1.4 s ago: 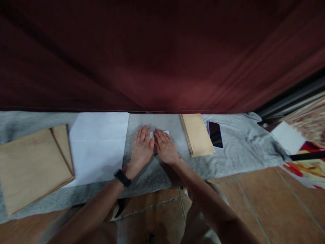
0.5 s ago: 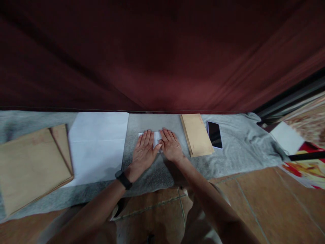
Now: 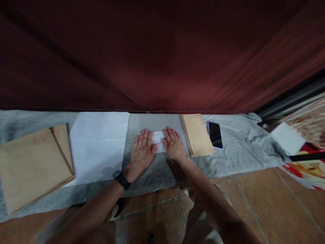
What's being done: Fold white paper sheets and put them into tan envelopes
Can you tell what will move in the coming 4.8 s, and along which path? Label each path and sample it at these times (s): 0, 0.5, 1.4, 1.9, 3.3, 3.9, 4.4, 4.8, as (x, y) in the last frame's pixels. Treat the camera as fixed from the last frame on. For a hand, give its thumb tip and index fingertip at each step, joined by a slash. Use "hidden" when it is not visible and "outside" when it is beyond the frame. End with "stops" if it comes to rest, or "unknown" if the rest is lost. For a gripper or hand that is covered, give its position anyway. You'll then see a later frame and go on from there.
left hand: (156, 145)/(151, 133) (157, 145)/(150, 132) (156, 145)/(150, 133) (155, 145)/(150, 133) (153, 144)/(148, 133) (147, 140)/(147, 132) (147, 138)/(146, 132) (147, 139)/(146, 139)
right hand: (163, 140)/(164, 130) (166, 139)/(167, 130) (159, 141)/(160, 132) (156, 144)/(156, 135) (164, 140)/(164, 131) (168, 137)/(169, 129) (168, 138)/(168, 129) (165, 139)/(165, 129)

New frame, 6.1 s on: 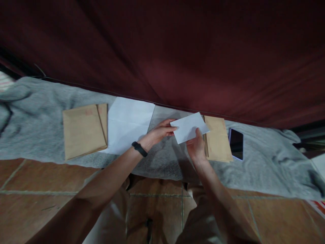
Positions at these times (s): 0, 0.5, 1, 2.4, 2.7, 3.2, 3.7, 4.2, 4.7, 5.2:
folded white paper: (189, 127) (180, 135) (177, 136) stops
left hand: (178, 128)/(177, 122) (168, 131)/(172, 128) (168, 128)/(171, 122) (174, 139)/(177, 129) (173, 138)/(175, 128) (171, 138)/(173, 126) (169, 136)/(169, 125) (174, 139)/(177, 127) (180, 144)/(182, 133) (178, 142)/(180, 131)
right hand: (198, 128)/(191, 124) (192, 132)/(193, 129) (189, 136)/(189, 131) (176, 136)/(177, 128) (177, 137)/(177, 128) (179, 137)/(181, 128) (180, 137)/(183, 128) stops

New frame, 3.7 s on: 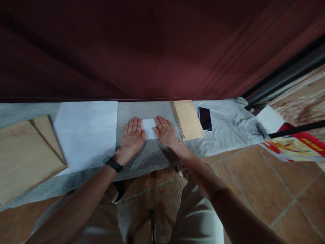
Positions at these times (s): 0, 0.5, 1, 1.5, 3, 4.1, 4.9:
left hand: (142, 132)/(139, 120) (148, 133)/(148, 121) (155, 136)/(155, 125) (153, 135)/(153, 124) (154, 133)/(154, 123) (148, 132)/(147, 121) (143, 131)/(140, 120)

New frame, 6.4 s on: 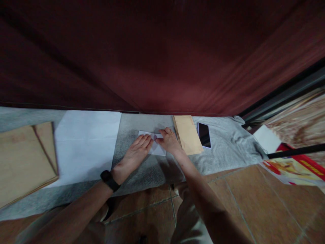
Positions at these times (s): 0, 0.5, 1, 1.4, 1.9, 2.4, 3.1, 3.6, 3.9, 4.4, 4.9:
folded white paper: (153, 143) (153, 134) (151, 135) (156, 139) (153, 141) (150, 143) (149, 145) (149, 144) (149, 145) stops
left hand: (143, 148)/(154, 142) (146, 145)/(154, 133) (144, 142)/(136, 126) (142, 144)/(150, 135) (137, 143)/(148, 136) (155, 154)/(154, 141) (152, 154)/(152, 141) (149, 154)/(150, 141) (149, 154)/(146, 141) (145, 157)/(141, 142) (142, 159)/(137, 143)
right hand: (157, 139)/(157, 132) (164, 134)/(163, 136) (158, 138)/(161, 138) (162, 136)/(164, 135) (162, 141)/(164, 138) unknown

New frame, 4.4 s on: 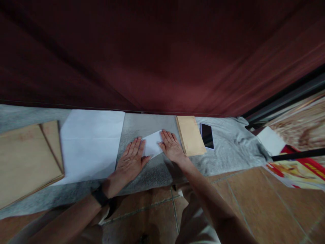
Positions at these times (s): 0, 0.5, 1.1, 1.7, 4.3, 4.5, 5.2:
folded white paper: (151, 145) (149, 146) (147, 147) (148, 147) (156, 156) stops
tan envelope: (22, 163) (22, 163) (22, 163) (22, 163) hidden outside (131, 132)
left hand: (148, 157)/(144, 142) (145, 158)/(140, 143) (147, 160)/(154, 149) (149, 160)/(154, 149) unknown
right hand: (160, 144)/(161, 133) (162, 144)/(163, 133) (165, 139)/(165, 135) (166, 139)/(166, 138) (166, 139)/(163, 132) (165, 135)/(164, 129) (153, 141)/(152, 139)

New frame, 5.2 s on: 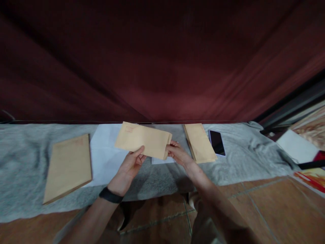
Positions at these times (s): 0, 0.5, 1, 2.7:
tan envelope: (144, 140) (155, 137) (152, 153) (155, 158)
left hand: (145, 148)/(142, 142) (159, 160)/(158, 155) (156, 169)/(156, 141) (156, 172)/(160, 145)
right hand: (163, 148)/(162, 146) (172, 138)/(172, 137) (168, 149)/(167, 146) (166, 151)/(165, 150)

